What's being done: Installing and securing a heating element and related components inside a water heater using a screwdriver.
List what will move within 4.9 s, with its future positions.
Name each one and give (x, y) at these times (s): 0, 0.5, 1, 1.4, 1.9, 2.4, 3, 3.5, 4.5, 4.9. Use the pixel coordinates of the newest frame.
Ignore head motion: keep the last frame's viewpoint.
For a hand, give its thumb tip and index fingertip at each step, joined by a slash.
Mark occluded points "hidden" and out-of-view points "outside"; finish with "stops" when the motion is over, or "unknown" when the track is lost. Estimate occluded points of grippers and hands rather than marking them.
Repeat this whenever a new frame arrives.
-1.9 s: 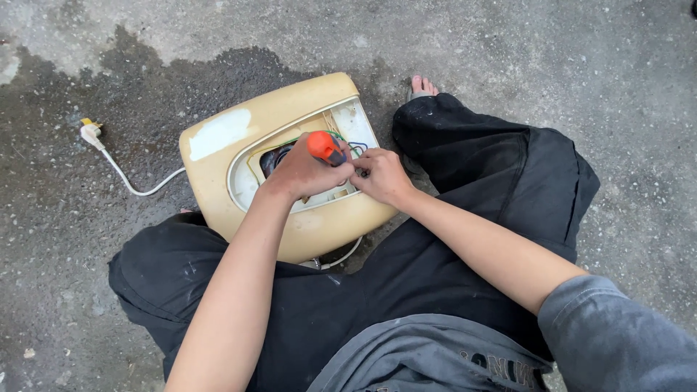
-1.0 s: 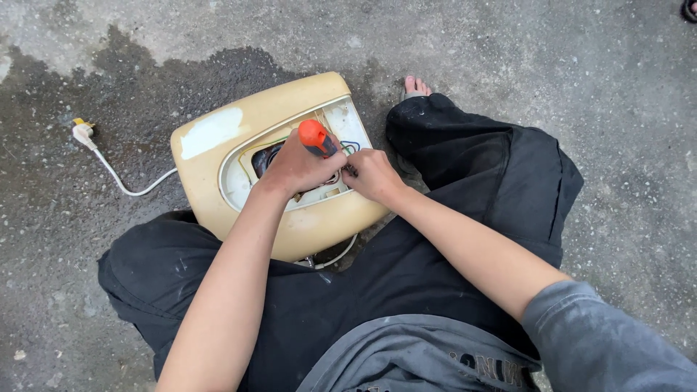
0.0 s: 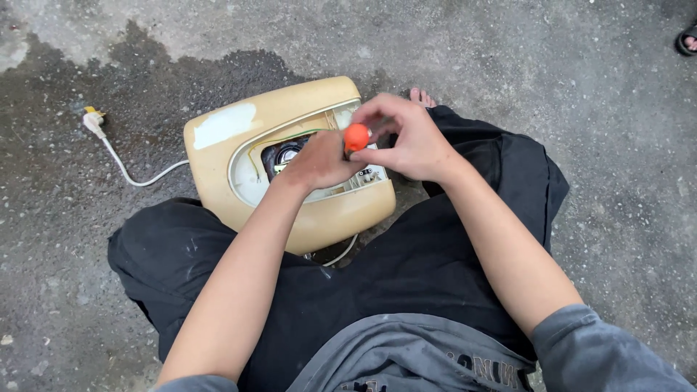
orange and blue screwdriver: (355, 144) (363, 139) (370, 132) (371, 130) (374, 135) (376, 137) (370, 141) (383, 143) stops
left hand: (364, 164)/(353, 162) (378, 157)/(368, 132) (380, 148)/(372, 119) (375, 149)/(374, 112) (384, 152)/(375, 117) (383, 159)/(384, 124) (376, 158)/(377, 130) (376, 162)/(378, 139) (372, 164)/(374, 140) (373, 166)/(373, 142)
right hand: (351, 157)/(351, 120) (348, 140)/(366, 116) (366, 132)/(358, 108) (377, 140)/(367, 104) (382, 141)/(373, 105) (372, 143)/(374, 106) (388, 144)/(379, 77) (376, 145)/(381, 89) (371, 146)/(382, 104) (366, 147)/(380, 98)

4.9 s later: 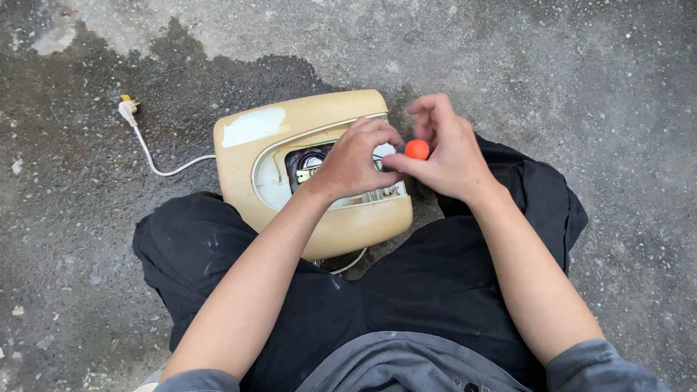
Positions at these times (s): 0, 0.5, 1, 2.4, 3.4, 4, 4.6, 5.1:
orange and blue screwdriver: (408, 156) (393, 152) (399, 154) (398, 153) (395, 154) (387, 154) (394, 154) (272, 160)
left hand: (398, 177)/(399, 153) (395, 171)/(390, 152) (389, 175)/(390, 157) (392, 174)/(385, 160) (386, 173)/(384, 160) (392, 174)/(382, 164) (393, 173)/(387, 156) (308, 164)/(313, 175)
right hand: (394, 158)/(413, 112) (398, 167)/(394, 99) (395, 158)/(406, 101) (395, 156)/(400, 111) (395, 163)/(397, 120) (398, 167)/(381, 114) (390, 168)/(400, 138) (502, 258)/(504, 251)

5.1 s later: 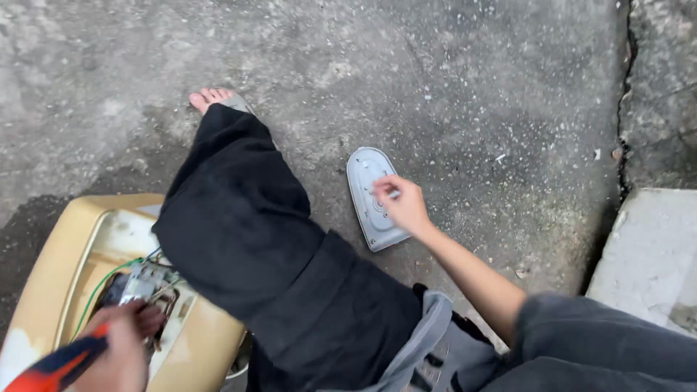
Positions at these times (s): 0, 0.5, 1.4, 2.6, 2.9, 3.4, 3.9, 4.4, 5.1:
orange and blue screwdriver: (68, 362) (62, 382) outside outside outside outside outside outside outside
small metal screw: hidden hidden hidden (149, 298) (125, 314) hidden hidden hidden hidden
left hand: (118, 312)/(141, 308) (109, 358)/(129, 364) (81, 359)/(104, 323) outside/(89, 358) outside/(86, 345) outside outside outside/(33, 348) outside
right hand: (379, 194)/(375, 187) (398, 189)/(397, 190) (403, 131)/(402, 127) (158, 295)/(148, 280) (134, 312)/(102, 291) (119, 256)/(97, 249) (112, 279)/(116, 274) (99, 274)/(102, 269) (109, 291)/(104, 289)

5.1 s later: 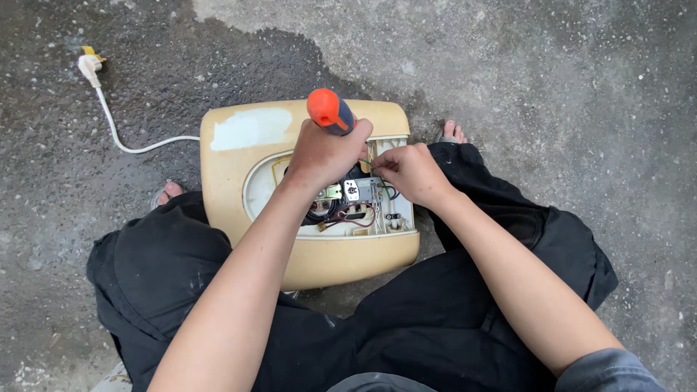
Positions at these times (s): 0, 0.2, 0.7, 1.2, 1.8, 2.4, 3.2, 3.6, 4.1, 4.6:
orange and blue screwdriver: (337, 118) (340, 118) (297, 91) (299, 92) (316, 102) (351, 133) (361, 144) (386, 160) (404, 163) (422, 177)
green and yellow ground wire: (366, 161) (366, 162) (350, 154) (345, 157) (348, 160) hidden hidden hidden hidden hidden
left hand: (360, 133)/(363, 144) (361, 135)/(363, 152) (335, 101)/(340, 110) (334, 104)/(337, 112) (344, 118)/(348, 128) (376, 149)/(372, 157) (381, 158)/(379, 165) (403, 170)/(382, 176) (412, 180)/(387, 173) (414, 190)/(407, 174)
right hand: (382, 174)/(376, 168) (382, 170)/(376, 167) (385, 170)/(379, 167) (383, 170)/(375, 166) (385, 175)/(377, 172) (382, 169)/(379, 165) (385, 171)/(381, 169) (386, 169)/(378, 161) (408, 191)/(404, 148) (407, 190)/(422, 148)

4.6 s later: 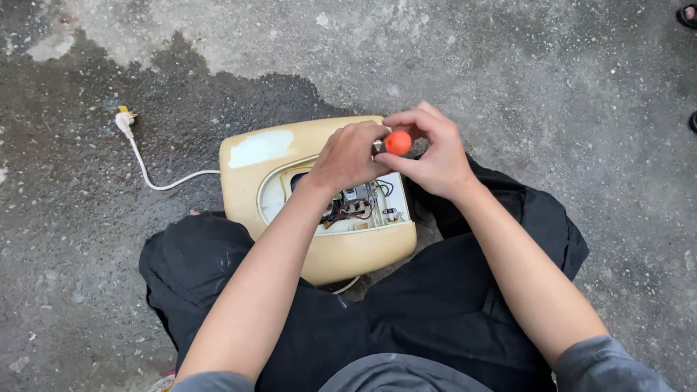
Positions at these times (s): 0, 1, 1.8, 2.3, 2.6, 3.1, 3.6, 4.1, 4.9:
orange and blue screwdriver: (393, 146) (377, 140) (364, 130) (365, 129) (363, 126) (387, 131) (383, 125) (381, 130) (390, 140)
green and yellow ground wire: hidden hidden (365, 163) (362, 95) (365, 138) (310, 109) stops
left hand: (390, 160)/(384, 150) (382, 152)/(393, 113) (366, 120)/(381, 105) (371, 108)/(370, 101) (366, 103)/(363, 81) (403, 127)/(405, 106) (397, 129)/(390, 101) (392, 132)/(406, 112) (410, 141)/(413, 112)
right hand: (382, 156)/(386, 119) (377, 173)/(373, 166) (371, 174)/(370, 163) (387, 152)/(394, 145) (382, 154)/(392, 143) (377, 148)/(391, 140) (381, 153)/(360, 140) (387, 149)/(381, 143) (389, 157)/(388, 149)

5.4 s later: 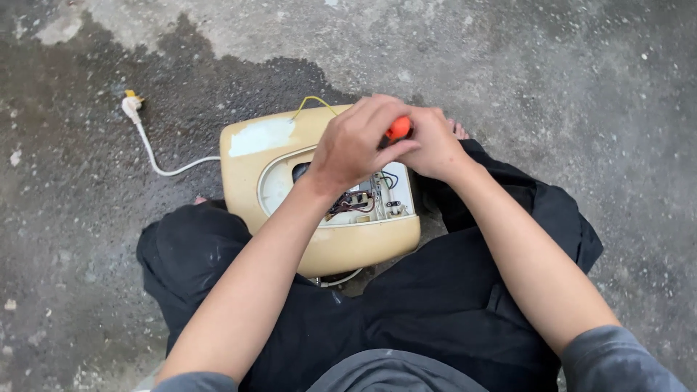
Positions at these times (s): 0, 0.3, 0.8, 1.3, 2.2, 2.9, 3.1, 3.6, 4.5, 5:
orange and blue screwdriver: (393, 133) (385, 132) (390, 131) (392, 131) (389, 133) (381, 132) (381, 136) (378, 128) (379, 117) (379, 119)
left hand: (419, 138)/(414, 110) (412, 132)/(404, 106) (405, 137)/(401, 111) (404, 143)/(404, 108) (407, 140)/(413, 110) (397, 136)/(407, 107) (402, 139)/(402, 104) (394, 138)/(380, 107) (396, 123)/(389, 95) (398, 129)/(387, 99)
right hand: (386, 150)/(391, 133) (383, 155)/(385, 138) (385, 153)/(392, 138) (377, 153)/(381, 132) (376, 151)/(380, 137) (378, 161)/(377, 142) (373, 152)/(379, 137) (367, 155)/(379, 133) outside unknown

